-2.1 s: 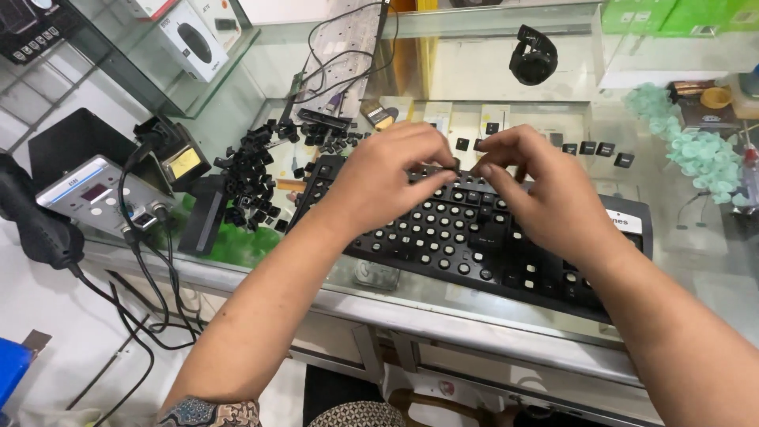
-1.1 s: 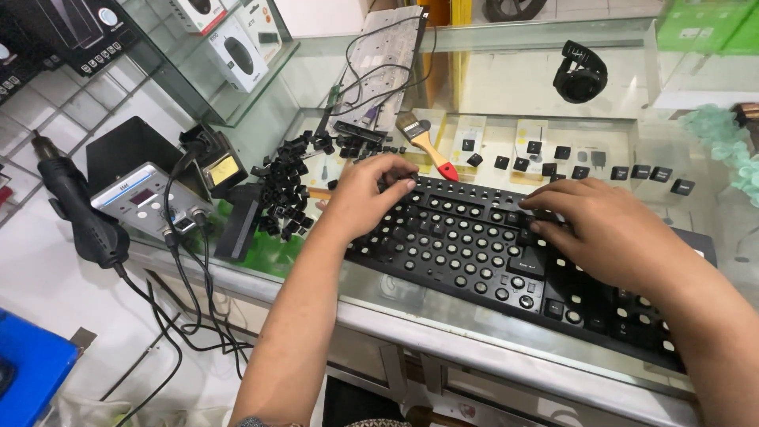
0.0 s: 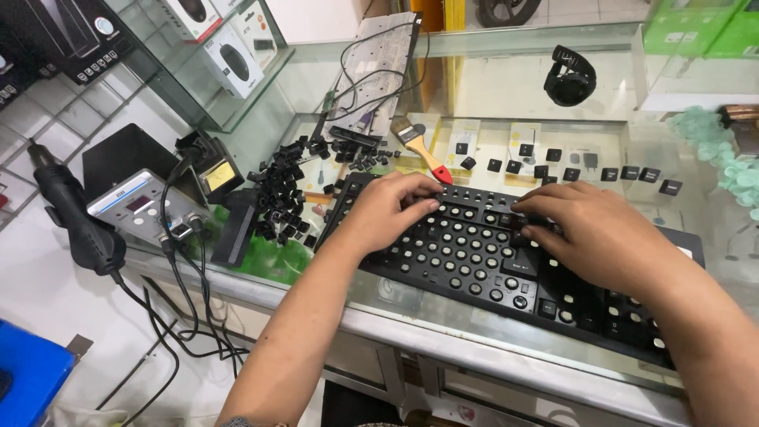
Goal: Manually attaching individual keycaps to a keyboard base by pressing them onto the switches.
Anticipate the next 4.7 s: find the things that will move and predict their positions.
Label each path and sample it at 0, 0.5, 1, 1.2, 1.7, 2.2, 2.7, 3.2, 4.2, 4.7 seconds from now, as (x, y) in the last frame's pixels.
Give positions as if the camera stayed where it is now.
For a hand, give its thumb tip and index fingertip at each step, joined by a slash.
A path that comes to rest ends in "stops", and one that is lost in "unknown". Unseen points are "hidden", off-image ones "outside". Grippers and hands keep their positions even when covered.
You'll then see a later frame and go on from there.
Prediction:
small black keycap: hidden hidden hidden hidden hidden (343, 166) (473, 243) (495, 235) (445, 231) (463, 236)
left hand: (435, 207)/(440, 195) (444, 214)/(442, 206) (438, 216)/(443, 210) (440, 214)/(443, 210) (293, 176)/(295, 167) (341, 179)/(345, 164) (475, 253)/(465, 236) (484, 245)/(502, 224) (440, 241)/(444, 231) (455, 244)/(457, 238)
right hand: (525, 232)/(515, 210) (523, 233)/(514, 210) (522, 235)/(512, 211) (525, 236)/(515, 213) (529, 235)/(516, 213) (519, 230)/(506, 208) (487, 250)/(473, 235) (506, 246)/(496, 208) (510, 252)/(498, 216) (508, 254)/(497, 215)

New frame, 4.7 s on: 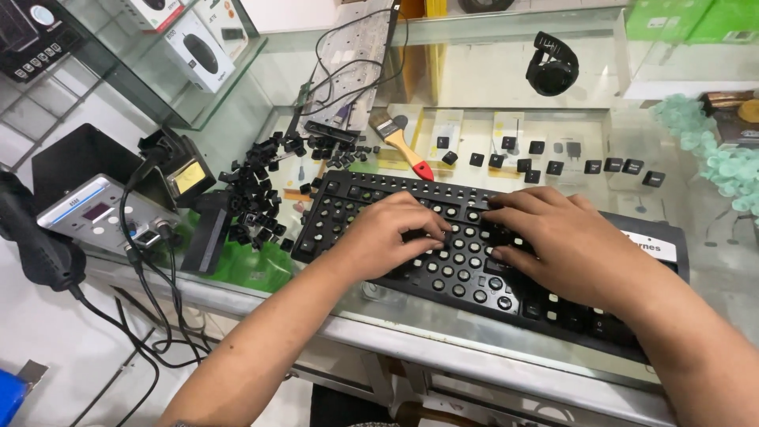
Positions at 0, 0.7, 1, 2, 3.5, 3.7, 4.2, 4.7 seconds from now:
small black keycap: hidden hidden hidden hidden (480, 214) (498, 204) (520, 184) (588, 208)
left hand: (439, 247)/(442, 241) (440, 247)/(444, 240) (440, 247)/(444, 240) (406, 211)/(414, 201) (470, 224)/(463, 208) (491, 210)/(479, 190) (512, 192)/(507, 170) (505, 194)/(505, 186)
right hand: (494, 256)/(482, 214) (493, 258)/(481, 216) (494, 259)/(481, 215) (498, 257)/(484, 217) (497, 225)/(490, 213) (506, 216)/(496, 187) (525, 192)/(519, 173) (590, 223)/(590, 205)

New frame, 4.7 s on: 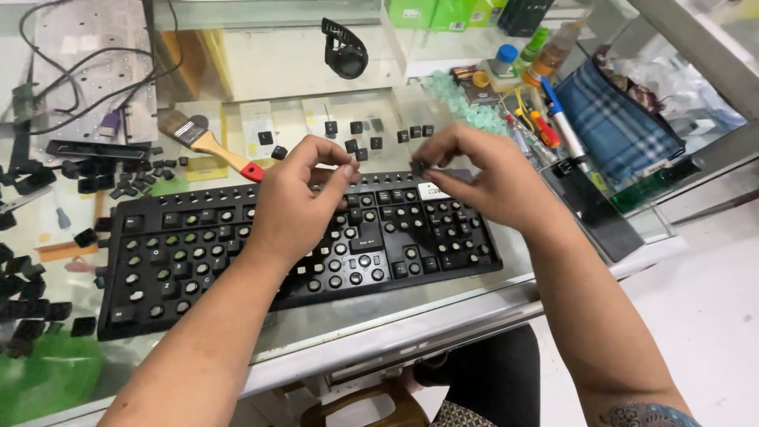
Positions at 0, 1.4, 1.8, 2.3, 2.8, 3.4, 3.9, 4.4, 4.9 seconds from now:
small black keycap: (419, 166) (448, 219) (446, 216) (449, 212) (451, 213) hidden hidden hidden hidden
left hand: (348, 171)/(346, 163) (359, 182)/(365, 175) (360, 181)/(368, 177) (361, 184)/(366, 183) (361, 186)/(368, 185) (367, 187)/(373, 184) (71, 151)/(94, 129) (13, 171)/(33, 148) (125, 147)/(144, 138)
right hand: (423, 178)/(420, 162) (457, 225)/(447, 216) (453, 219)/(446, 210) (458, 216)/(451, 209) (455, 214)/(454, 211) (455, 223)/(455, 218) (458, 207)/(452, 203) (461, 202)/(453, 193) (458, 201)/(453, 196)

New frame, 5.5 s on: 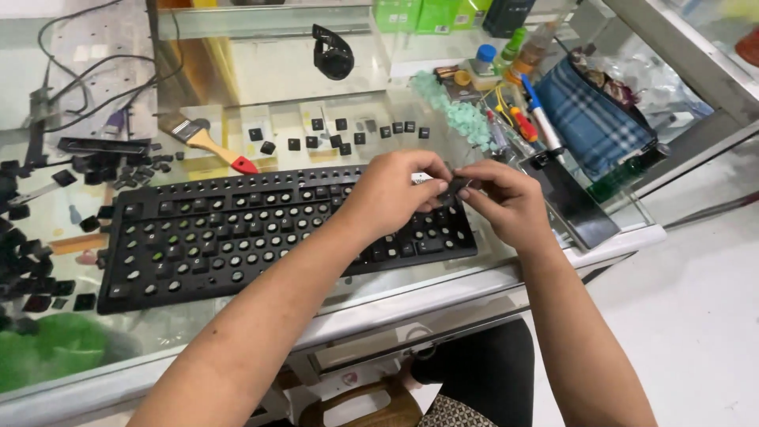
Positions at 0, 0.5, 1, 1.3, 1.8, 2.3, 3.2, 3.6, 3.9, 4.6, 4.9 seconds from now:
long black keycap: (454, 187) (457, 197) (456, 202) (457, 211) (453, 206) (454, 206) (453, 201) (448, 201) (451, 204) (452, 205) (466, 227)
left hand: (443, 183)/(449, 180) (414, 175)/(422, 176) (414, 179)/(426, 179) (415, 180)/(423, 182) (413, 180)/(421, 186) (412, 181)/(421, 188) (411, 180)/(419, 194) (412, 182)/(422, 191) stops
right hand: (462, 189)/(460, 172) (460, 196)/(454, 186) (461, 215)/(453, 194) (459, 218)/(455, 196) (454, 211)/(451, 199) (460, 217)/(451, 202) (457, 211)/(449, 198) (455, 211)/(450, 205) (476, 205)/(457, 203) (457, 216)/(451, 203) (474, 238)/(470, 223)

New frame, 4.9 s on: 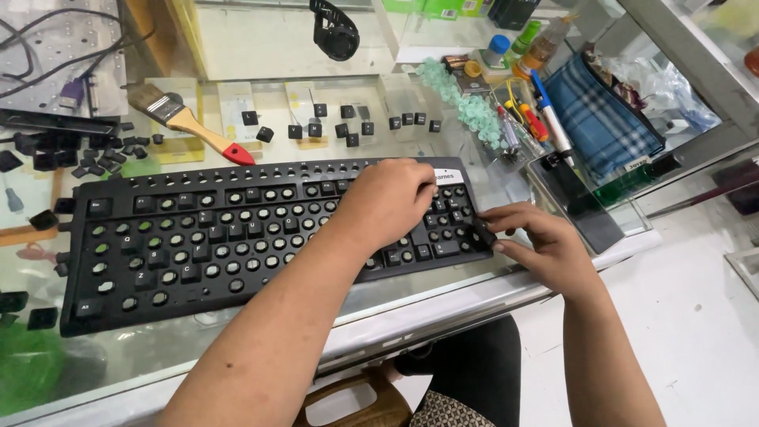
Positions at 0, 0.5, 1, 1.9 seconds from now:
long black keycap: (484, 232) (478, 233) (479, 231) (470, 206)
right hand: (491, 244)/(488, 229) (482, 248)/(481, 236) (486, 247)/(478, 239) (479, 219)/(473, 204)

